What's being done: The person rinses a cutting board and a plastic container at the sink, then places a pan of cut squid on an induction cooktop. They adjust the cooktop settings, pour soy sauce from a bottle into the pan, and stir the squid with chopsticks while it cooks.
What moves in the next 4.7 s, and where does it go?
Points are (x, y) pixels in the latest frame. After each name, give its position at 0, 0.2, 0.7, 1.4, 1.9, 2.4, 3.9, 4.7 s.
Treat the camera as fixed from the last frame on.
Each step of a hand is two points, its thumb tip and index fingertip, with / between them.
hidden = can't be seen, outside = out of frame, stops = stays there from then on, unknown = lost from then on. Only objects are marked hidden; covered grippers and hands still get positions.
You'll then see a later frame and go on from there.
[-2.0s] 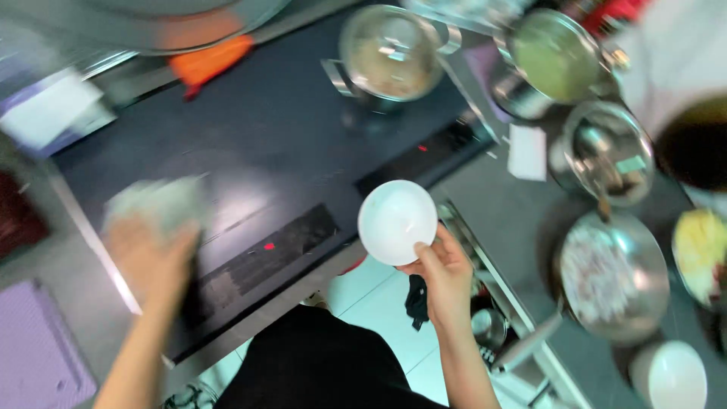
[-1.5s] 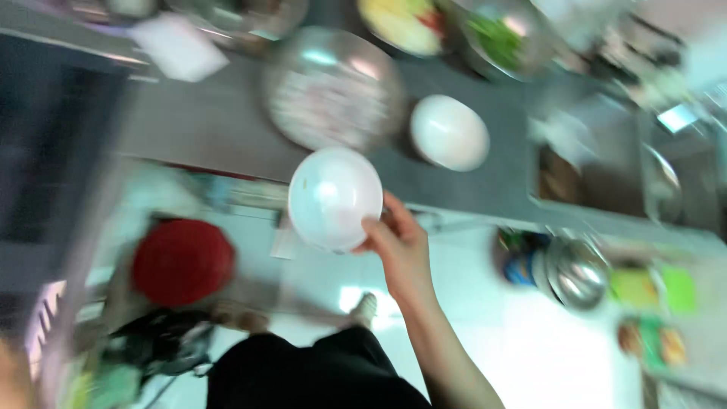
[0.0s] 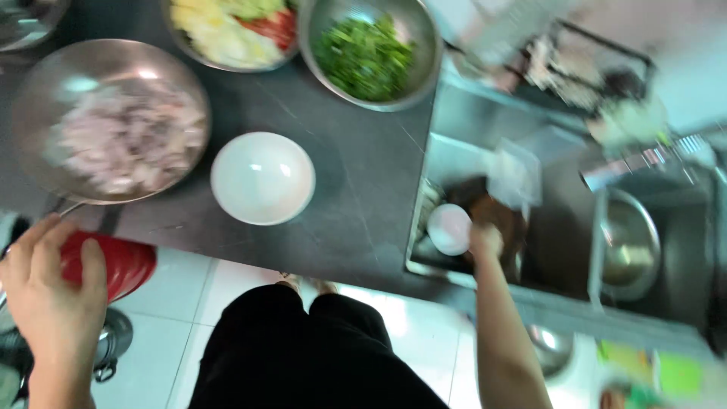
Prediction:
steel frying pan with cut squid: (111, 122) (111, 122) (113, 168) outside outside outside outside outside
left hand: (92, 256)/(73, 244) (57, 286)/outside (88, 314)/(85, 319) outside outside outside outside outside
right hand: (473, 223)/(478, 230) (469, 202)/(473, 193) (184, 295)/(172, 305) outside outside outside outside outside

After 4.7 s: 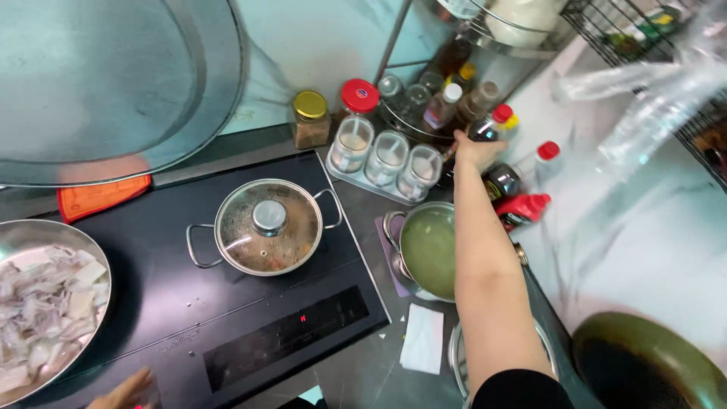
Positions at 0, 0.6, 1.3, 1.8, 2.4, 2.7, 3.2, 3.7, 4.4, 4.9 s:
dark sauce bottle: (479, 139) (524, 147) outside outside outside outside outside outside outside outside
red bottle cap: (502, 114) (573, 120) outside outside outside outside outside outside outside outside
left hand: (153, 385)/(156, 360) (165, 404)/(174, 360) outside outside outside outside outside outside outside outside
right hand: (460, 134)/(497, 142) (507, 154)/(570, 132) outside/(129, 372) outside/(100, 376) outside/(96, 390) outside/(105, 377) outside/(141, 369) outside/(151, 360) outside/(155, 351) outside/(75, 387)

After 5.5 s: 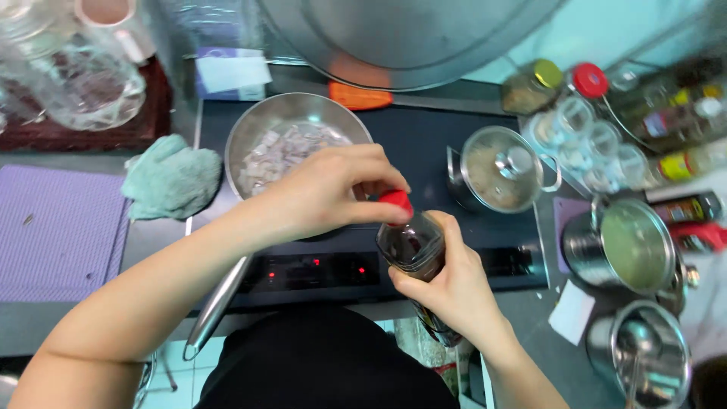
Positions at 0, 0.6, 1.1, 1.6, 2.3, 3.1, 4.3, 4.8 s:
steel frying pan with cut squid: (298, 157) (298, 157) (298, 157) (298, 157) (298, 157) (298, 157) (298, 157) (375, 192)
dark sauce bottle: (420, 267) (499, 299) outside (698, 175) outside hidden hidden hidden
red bottle cap: (395, 204) (502, 253) outside outside outside hidden hidden hidden
pair of metal chopsticks with brown handles: (634, 381) (634, 381) (634, 381) (634, 381) (634, 381) (634, 381) (545, 325) (366, 252)
left hand: (398, 220)/(395, 195) (498, 261)/(543, 172) (498, 226)/(495, 194) (443, 257)/(434, 229) (469, 261)/(464, 233) outside (304, 360)/(298, 333) (320, 317)/(304, 276)
right hand: (395, 272)/(423, 216) (483, 320)/(511, 264) outside (690, 165)/outside (696, 189)/outside outside outside (375, 289)/(373, 276)

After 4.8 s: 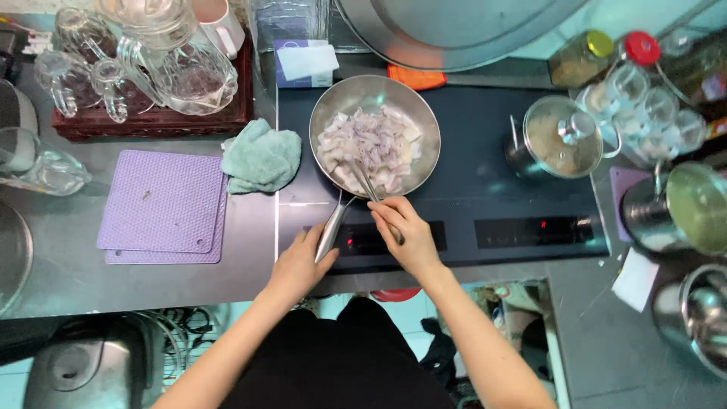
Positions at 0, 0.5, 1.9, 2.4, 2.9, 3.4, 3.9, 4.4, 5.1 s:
pair of metal chopsticks with brown handles: (377, 202) (452, 169) (381, 190) (413, 133) (386, 203) (426, 134) (391, 195) (465, 176) (389, 196)
left hand: (337, 252)/(320, 220) (313, 233)/(300, 208) (312, 253)/(299, 215) (312, 252)/(304, 216) stops
right hand: (380, 215)/(376, 203) (471, 163)/(464, 163) (382, 202)/(379, 191) (424, 138)/(423, 135) (391, 213)/(385, 202) (428, 149)/(427, 143) (383, 203)/(380, 194) (473, 171)/(465, 168) (396, 209)/(392, 198)

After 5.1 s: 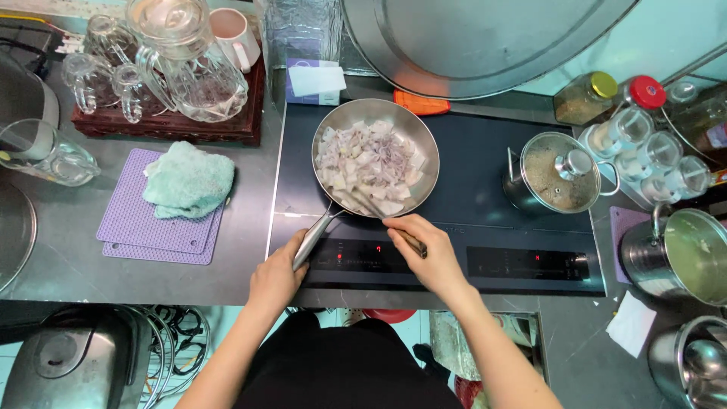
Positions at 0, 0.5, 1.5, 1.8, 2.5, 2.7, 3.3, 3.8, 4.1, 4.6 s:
pair of metal chopsticks with brown handles: (386, 220) (439, 193) (429, 164) (382, 175) (446, 208) (424, 213) (412, 199) (386, 217) (421, 200) (407, 192)
right hand: (395, 234)/(391, 222) (437, 192)/(437, 185) (431, 166)/(431, 160) (381, 175)/(381, 169) (450, 205)/(448, 200) (434, 216)/(432, 209) (412, 198)/(410, 191) (383, 212)/(382, 205) (422, 200)/(420, 194) (415, 205)/(413, 196)

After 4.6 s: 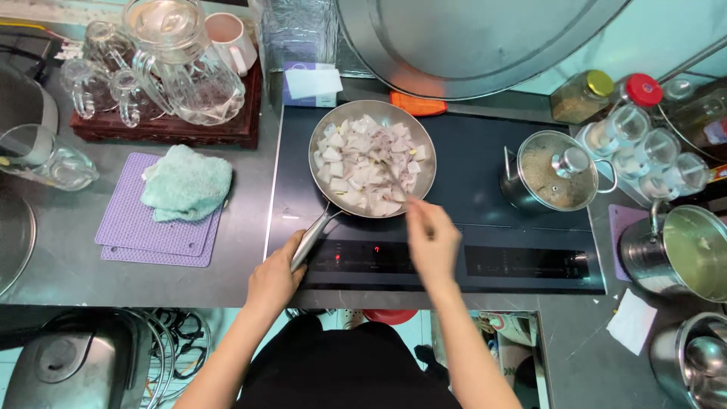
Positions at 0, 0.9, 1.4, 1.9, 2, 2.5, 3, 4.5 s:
pair of metal chopsticks with brown handles: (407, 195) (398, 219) (437, 223) (388, 221) (363, 226) (452, 181) (394, 200) (393, 217)
left hand: (304, 270)/(302, 230) (309, 269)/(307, 229) (309, 269)/(307, 229) (308, 269)/(306, 229) (307, 269)/(305, 229) (305, 269)/(303, 229) (304, 268)/(302, 228) (301, 267)/(288, 223)
right hand: (414, 208)/(413, 199) (403, 227)/(398, 216) (425, 215)/(424, 204) (385, 235)/(384, 222) (369, 241)/(366, 226) (450, 181)/(449, 172) (382, 208)/(381, 196) (397, 243)/(405, 211)

